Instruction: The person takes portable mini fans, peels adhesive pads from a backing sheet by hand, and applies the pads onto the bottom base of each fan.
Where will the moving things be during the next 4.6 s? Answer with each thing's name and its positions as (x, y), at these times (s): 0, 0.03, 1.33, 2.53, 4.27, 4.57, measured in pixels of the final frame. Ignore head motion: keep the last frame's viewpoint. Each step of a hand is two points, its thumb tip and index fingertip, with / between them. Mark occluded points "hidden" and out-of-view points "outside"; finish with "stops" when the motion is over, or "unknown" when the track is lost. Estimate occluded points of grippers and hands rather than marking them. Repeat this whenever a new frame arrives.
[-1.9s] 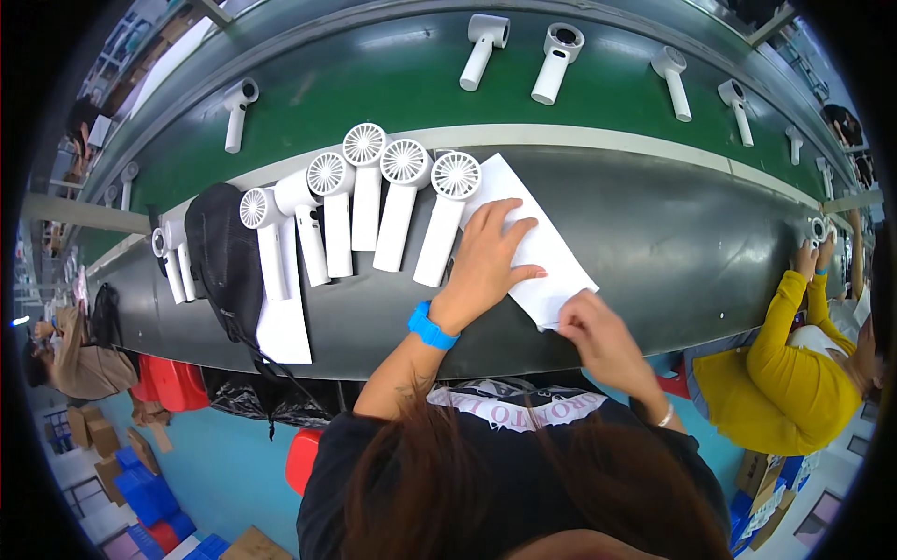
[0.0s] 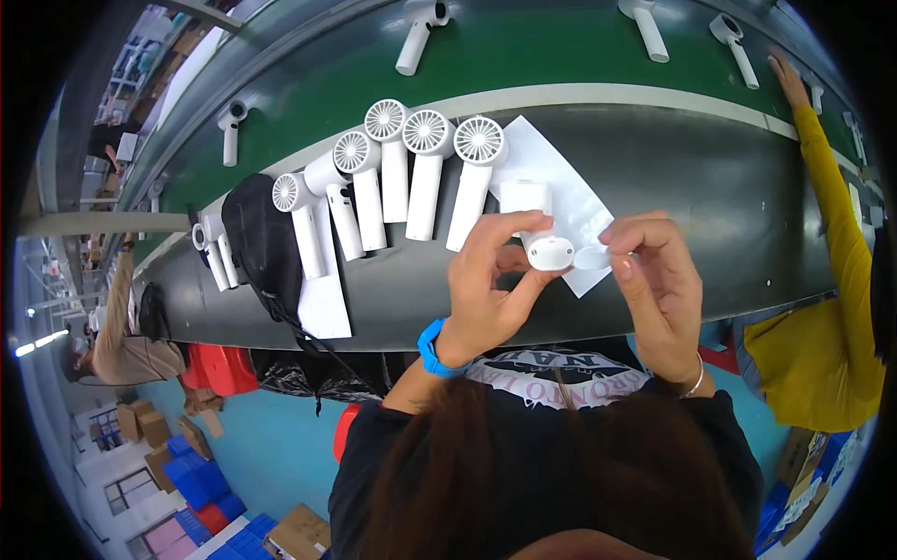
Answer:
white backing sheet: (558, 189) (558, 189) (558, 189) (558, 189) (608, 177) (241, 352)
white mini fan: (534, 224) (533, 225) (545, 235) (545, 234) (487, 15) (487, 15)
small oval adhesive pad: (591, 258) (588, 260) (575, 274) (572, 282) hidden hidden
left hand: (557, 261)/(542, 221) (556, 265)/(543, 224) (569, 303)/(568, 250) (567, 297)/(572, 263) (468, 327)/(433, 279) (263, 370)/(241, 380)
right hand: (615, 266)/(620, 242) (609, 269)/(613, 244) (599, 278)/(623, 253) (601, 287)/(621, 255) (653, 197)/(639, 188) (363, 268)/(333, 235)

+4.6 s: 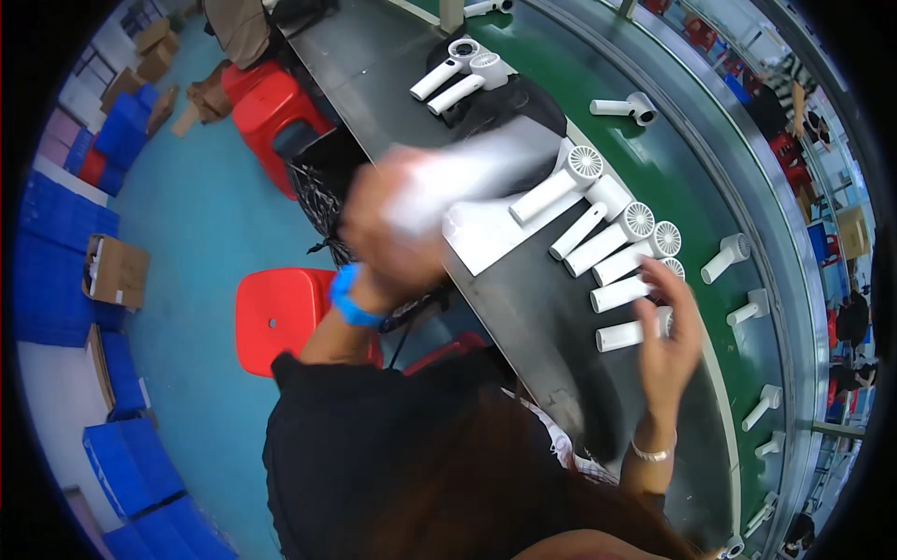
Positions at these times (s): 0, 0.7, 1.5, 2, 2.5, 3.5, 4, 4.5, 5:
white adhesive pad sheet: (499, 228) (554, 210) (645, 389) (627, 420) (620, 420) (640, 420) (655, 417) stops
white mini fan: (726, 258) (726, 258) (726, 258) (726, 258) (726, 258) (726, 258) (669, 150) (726, 348) (705, 409)
small oval adhesive pad: hidden hidden hidden hidden hidden hidden (696, 431) (689, 439) (676, 453)
left hand: (447, 210)/(438, 191) (460, 239)/(470, 201) (599, 353)/(617, 349) (611, 429)/(646, 409) (611, 435)/(645, 413) (666, 375)/(686, 371) (641, 164)/(653, 149) (689, 308)/(708, 289) (639, 418)/(668, 401)
right hand: (630, 306)/(642, 269) (596, 227)/(584, 220) (615, 446)/(608, 438) (672, 406)/(676, 402) (657, 405)/(662, 401) (689, 412)/(691, 413) (698, 445)/(700, 444) (691, 456)/(695, 454) (673, 459)/(707, 457)

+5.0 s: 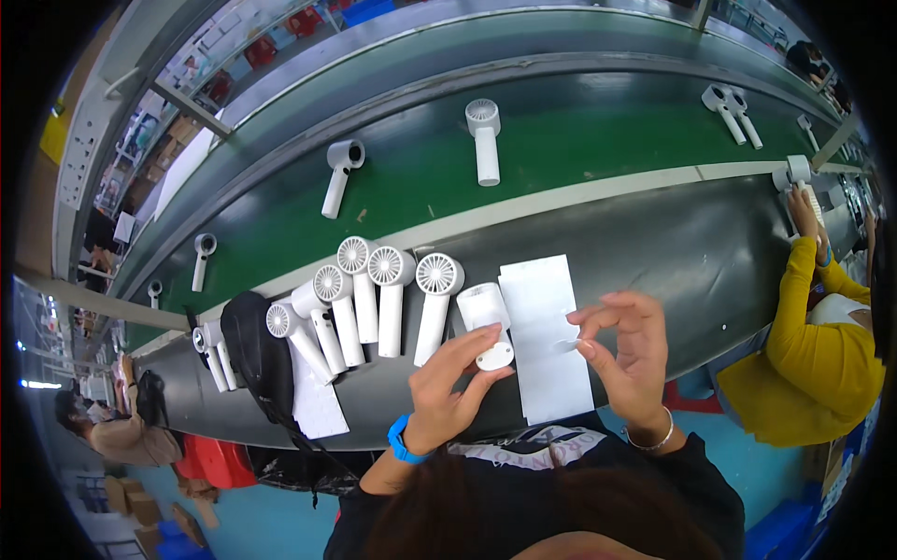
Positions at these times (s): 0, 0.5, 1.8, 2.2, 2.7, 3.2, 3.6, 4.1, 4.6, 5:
white mini fan: (486, 323) (488, 327) (486, 325) (487, 326) (489, 328) (456, 337) (423, 328) (406, 223) (361, 199) (361, 199)
white mini fan: (485, 139) (485, 139) (485, 139) (485, 139) (485, 139) (485, 139) (485, 139) (485, 139) (338, 177) (314, 217)
small oval adhesive pad: (563, 346) (530, 363) (519, 360) (521, 362) (526, 363) (491, 363) (468, 358) hidden hidden hidden
left hand: (503, 368)/(496, 330) (519, 383)/(518, 333) (514, 378)/(521, 340) (516, 380)/(522, 342) (519, 379)/(525, 343) (475, 361)/(489, 338) (476, 360)/(470, 341) (474, 342)/(428, 283) (349, 216)/(351, 206) (298, 184)/(283, 172)
right hand: (576, 345)/(603, 293) (549, 362)/(567, 319) (543, 360)/(559, 325) (541, 364)/(555, 326) (552, 361)/(559, 323) (517, 355)/(490, 323) (497, 345)/(470, 327) (514, 217)/(479, 200) (531, 220)/(518, 207) (538, 273)/(544, 267)

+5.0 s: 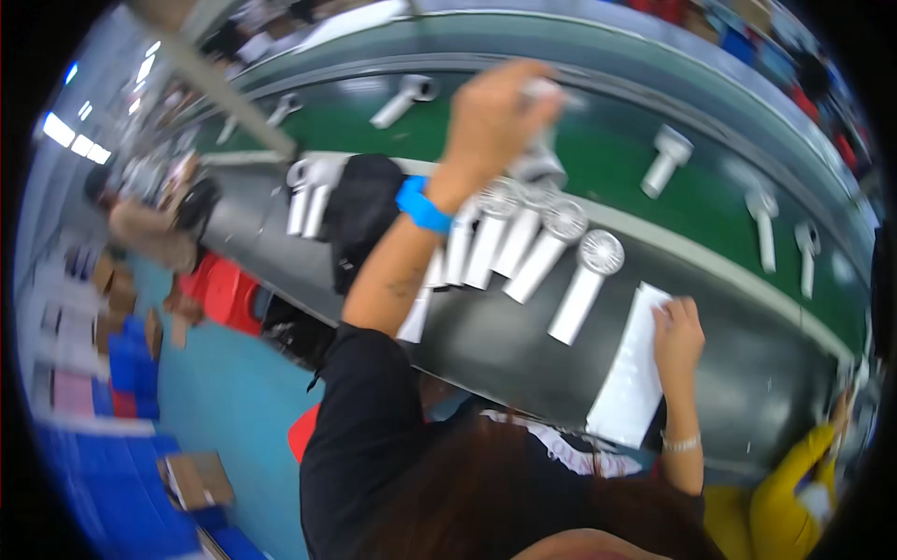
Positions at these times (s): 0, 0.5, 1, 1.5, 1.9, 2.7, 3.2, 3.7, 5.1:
white adhesive pad sheet: (631, 367) (624, 389) (629, 379) (648, 347) stops
white mini fan: (538, 137) (627, 357) (656, 338) (668, 335) (670, 323) (653, 334) (657, 339) stops
small oval adhesive pad: hidden hidden hidden hidden (637, 356) (648, 377) stops
left hand: (559, 101)/(551, 80) (662, 314)/(662, 284) (674, 356)/(677, 331) (679, 331)/(679, 303) (676, 333)/(678, 299) (631, 371)/(648, 338) (626, 391)/(649, 353) (627, 385)/(651, 353) (637, 380)/(650, 361)
right hand: (662, 311)/(668, 309) (663, 310)/(666, 308) (686, 307)/(683, 304) (675, 363)/(681, 352) (651, 369)/(659, 354) (658, 384)/(691, 355) (656, 381)/(694, 352) (658, 381)/(696, 354) (657, 384)/(698, 364)

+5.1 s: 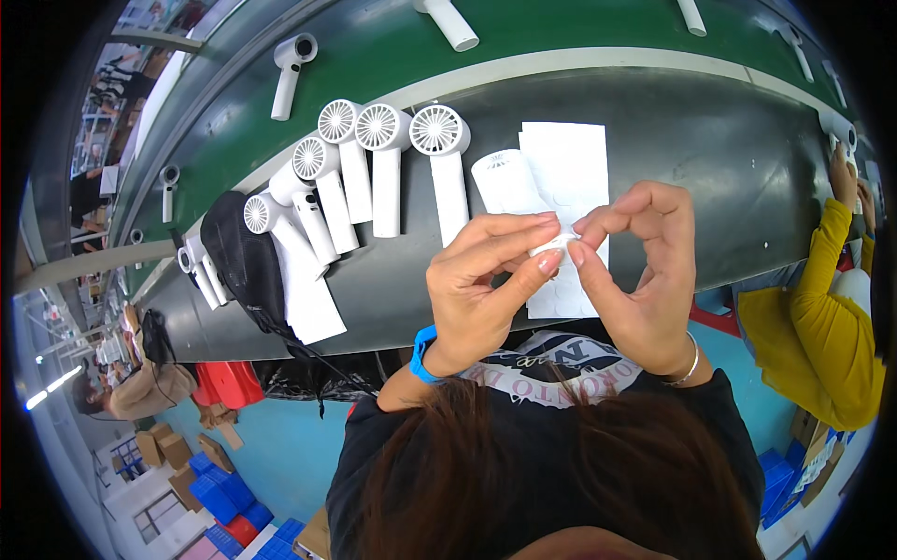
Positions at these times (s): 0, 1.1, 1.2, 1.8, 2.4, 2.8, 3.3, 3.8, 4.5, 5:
white adhesive pad sheet: (566, 203) (566, 203) (566, 203) (566, 203) (566, 203) (560, 219) (531, 240) (543, 234) (548, 217) (562, 213)
white mini fan: (520, 204) (490, 211) (489, 211) (477, 64) (373, 28) stops
white mini fan: (448, 21) (448, 21) (448, 21) (448, 21) (331, 40) (370, 109) (504, 210) (496, 217) (426, 238) (538, 243)
small oval adhesive pad: (554, 245) (500, 256) (499, 254) hidden hidden hidden hidden hidden hidden hidden
small oval adhesive pad: hidden hidden hidden hidden hidden hidden hidden (544, 108) (577, 135) (602, 159)
left hand: (551, 258)/(553, 226) (523, 265)/(505, 239) (527, 270)/(505, 242) (414, 117)/(420, 84) (356, 62)/(349, 46) (370, 95)/(345, 48) (513, 211)/(498, 168) (525, 223)/(502, 189) (477, 257)/(434, 208) (577, 271)/(563, 221)
right hand: (579, 250)/(618, 201) (528, 245)/(491, 215) (528, 244)/(491, 217) (550, 103)/(489, 76) (560, 93)/(552, 89) (564, 142)/(561, 139) (550, 147)/(543, 136) (561, 102)/(562, 107) (553, 254)/(552, 171) (616, 163)/(613, 157)

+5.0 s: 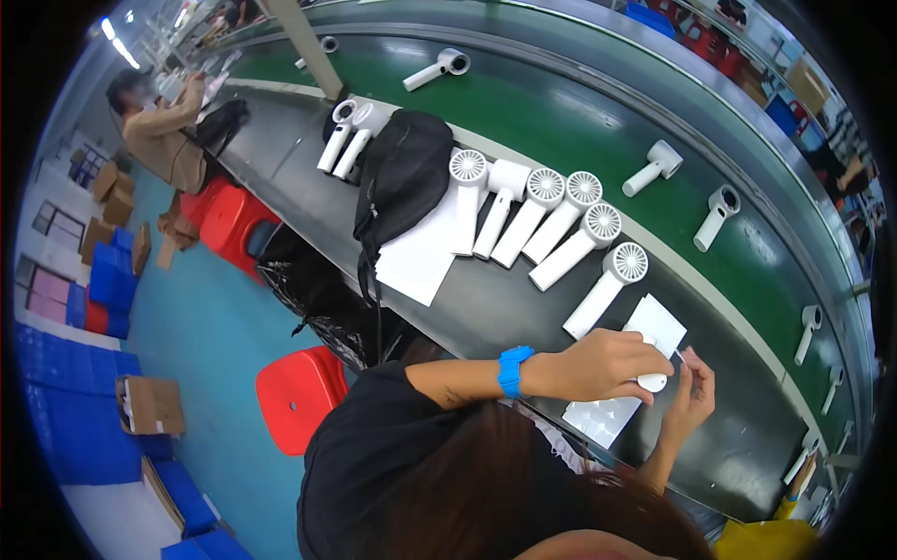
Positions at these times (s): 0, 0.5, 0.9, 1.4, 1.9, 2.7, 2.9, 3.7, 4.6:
white mini fan: (646, 370) (634, 336) (638, 346) (641, 345) (640, 346) (641, 345) (640, 346) (639, 348) (628, 331)
small oval adhesive pad: (681, 356) (651, 395) (639, 389) (645, 386) (646, 388) (646, 386) (642, 386) (637, 389) (630, 357)
left hand: (645, 402)/(667, 368) (622, 369)/(651, 353) (619, 403)/(655, 364) (627, 396)/(655, 364) (626, 399)/(653, 364) (626, 392)/(655, 366) (627, 391)/(657, 367) (624, 393)/(649, 371) (636, 364)/(644, 350)
right hand: (686, 364)/(687, 359) (665, 403)/(674, 394) (646, 402)/(673, 384) (651, 399)/(678, 392) (653, 400)/(679, 394) (653, 397)/(681, 393) (653, 396)/(678, 391) (646, 402)/(679, 390) (622, 359)/(639, 327)

